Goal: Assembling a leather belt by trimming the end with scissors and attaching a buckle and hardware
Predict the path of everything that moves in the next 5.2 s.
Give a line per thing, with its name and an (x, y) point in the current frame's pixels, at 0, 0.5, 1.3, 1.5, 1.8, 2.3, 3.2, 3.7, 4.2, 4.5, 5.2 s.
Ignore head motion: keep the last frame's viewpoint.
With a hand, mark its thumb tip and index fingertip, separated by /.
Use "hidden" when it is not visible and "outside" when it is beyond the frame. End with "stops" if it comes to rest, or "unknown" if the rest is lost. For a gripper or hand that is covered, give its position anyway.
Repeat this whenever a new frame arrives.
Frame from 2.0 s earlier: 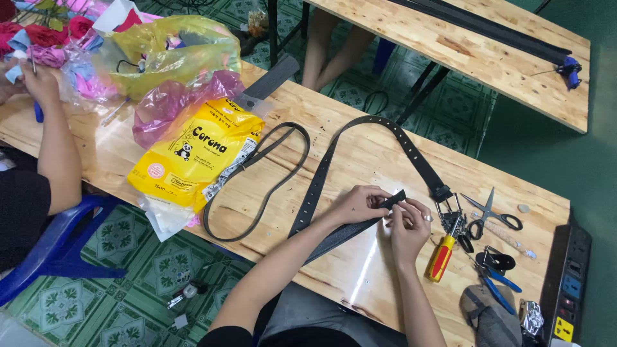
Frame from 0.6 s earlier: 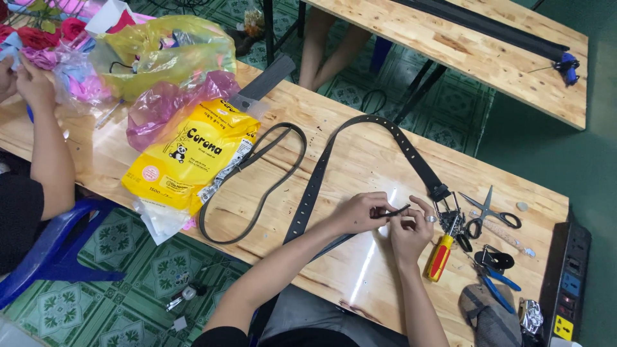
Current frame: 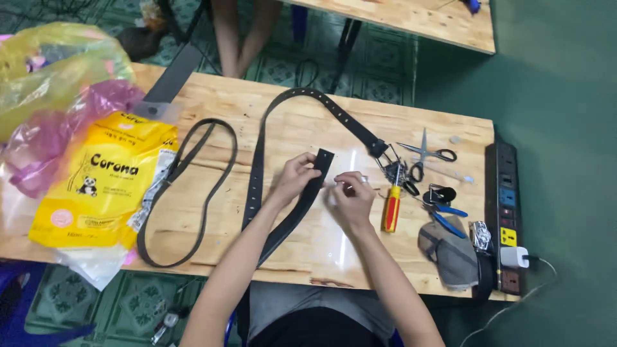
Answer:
left hand: (325, 177)/(324, 165) (307, 154)/(308, 157) (311, 165)/(313, 165) (317, 167)/(316, 166) (322, 177)/(318, 172) (326, 173)/(325, 174) (333, 180)/(332, 181) (334, 185)/(330, 183) (333, 184)/(331, 185) (332, 182)/(331, 184) (318, 167)/(321, 164)
right hand: (339, 183)/(335, 182) (345, 177)/(340, 175) (337, 186)/(332, 175) (340, 185)/(334, 179) (339, 185)/(333, 182) (339, 185)/(334, 181) (324, 188)/(338, 173) (329, 184)/(333, 176) (329, 183)/(334, 176) (328, 183)/(336, 174) (339, 185)/(338, 176)

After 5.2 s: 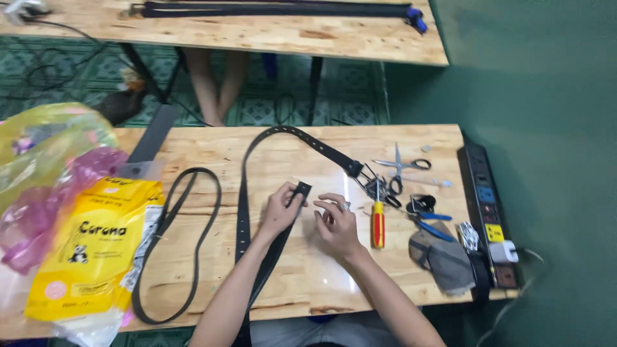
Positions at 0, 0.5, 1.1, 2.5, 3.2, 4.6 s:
black-handled scissors: (398, 166) (398, 166) (398, 166) (398, 166) (399, 164) (384, 211)
blue-handled pliers: (429, 222) (430, 219) (432, 216) (396, 226) (388, 222) (388, 222)
left hand: (300, 196)/(301, 193) (296, 190)/(300, 197) (298, 192)/(294, 184) (307, 205)/(305, 187) (307, 197)/(307, 197) (309, 211)/(314, 201)
right hand: (318, 211)/(315, 203) (410, 204)/(415, 195) (431, 227)/(433, 224) (391, 234)/(406, 218) (414, 174)/(407, 167) (385, 210)/(380, 198)

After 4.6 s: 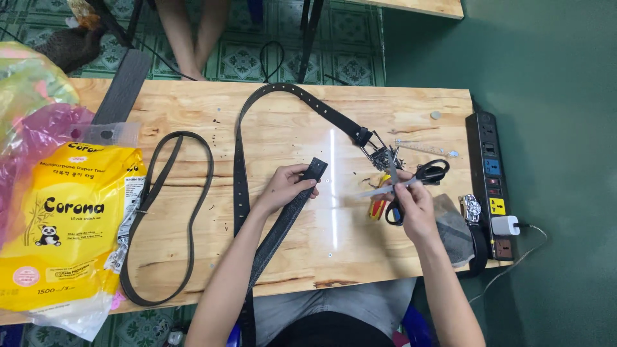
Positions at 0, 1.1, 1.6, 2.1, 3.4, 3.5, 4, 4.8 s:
black leather belt strap: (277, 231) (279, 230) (280, 230) (283, 229) (280, 232) (279, 231) (279, 232) (294, 177)
black-handled scissors: (395, 185) (338, 192) (338, 191) (331, 184) (338, 182) (339, 180) (340, 183) (328, 175)
left hand: (315, 184)/(320, 172) (320, 184)/(320, 177) (319, 178)/(320, 174) (312, 176)/(313, 169) (308, 175)/(309, 163) (308, 175)/(310, 164) (310, 175)/(313, 162) (301, 171)/(302, 157)
right hand: (399, 185)/(393, 171) (340, 200)/(338, 194) (338, 199)/(337, 194) (333, 196)/(330, 189) (361, 206)/(347, 197) (369, 205)/(346, 196) (357, 201)/(345, 195) (334, 170)/(333, 165)

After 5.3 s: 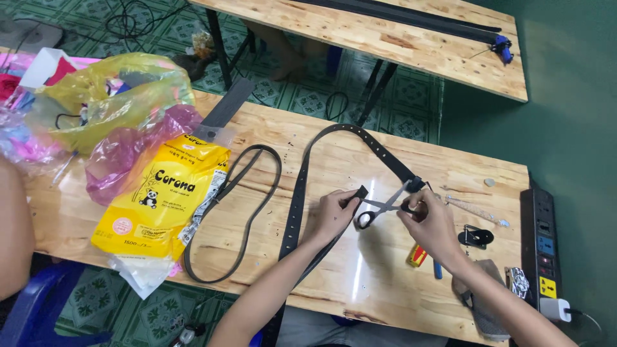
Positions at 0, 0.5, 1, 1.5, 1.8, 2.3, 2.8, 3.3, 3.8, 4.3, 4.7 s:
right hand: (403, 213)/(414, 207) (410, 201)/(406, 202) (408, 222)/(396, 227) (399, 232)/(395, 227) (413, 213)/(407, 205) (410, 224)/(411, 218) (408, 235)/(407, 225) (416, 221)/(415, 201) (414, 231)/(414, 221) (412, 237)/(411, 220) (421, 221)/(413, 212)

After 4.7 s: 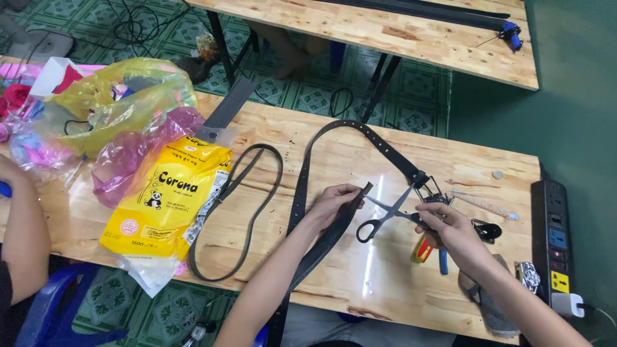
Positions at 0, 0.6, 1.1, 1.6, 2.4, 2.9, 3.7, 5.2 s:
right hand: (424, 216)/(416, 207) (419, 225)/(407, 221) (417, 229)/(417, 227) (422, 226)/(414, 209) (412, 223)/(398, 230) (420, 222)/(414, 210) (415, 230)/(418, 211) (405, 223)/(405, 241)

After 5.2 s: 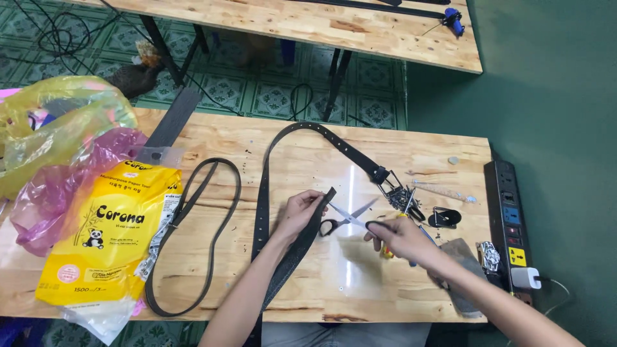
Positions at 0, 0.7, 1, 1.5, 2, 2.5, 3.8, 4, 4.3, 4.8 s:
black-handled scissors: (350, 219) (350, 209) (349, 206) (349, 213) (350, 207) (344, 208) (348, 205) (348, 212) (349, 207) (343, 206)
right hand: (367, 226)/(369, 244) (373, 219)/(370, 237) (372, 237)/(372, 214) (374, 233)/(374, 207) (380, 219)/(373, 217) (374, 236)/(370, 218) (374, 231)/(372, 214) (376, 218)/(376, 225) (376, 223)/(374, 196) (369, 216)/(372, 214)

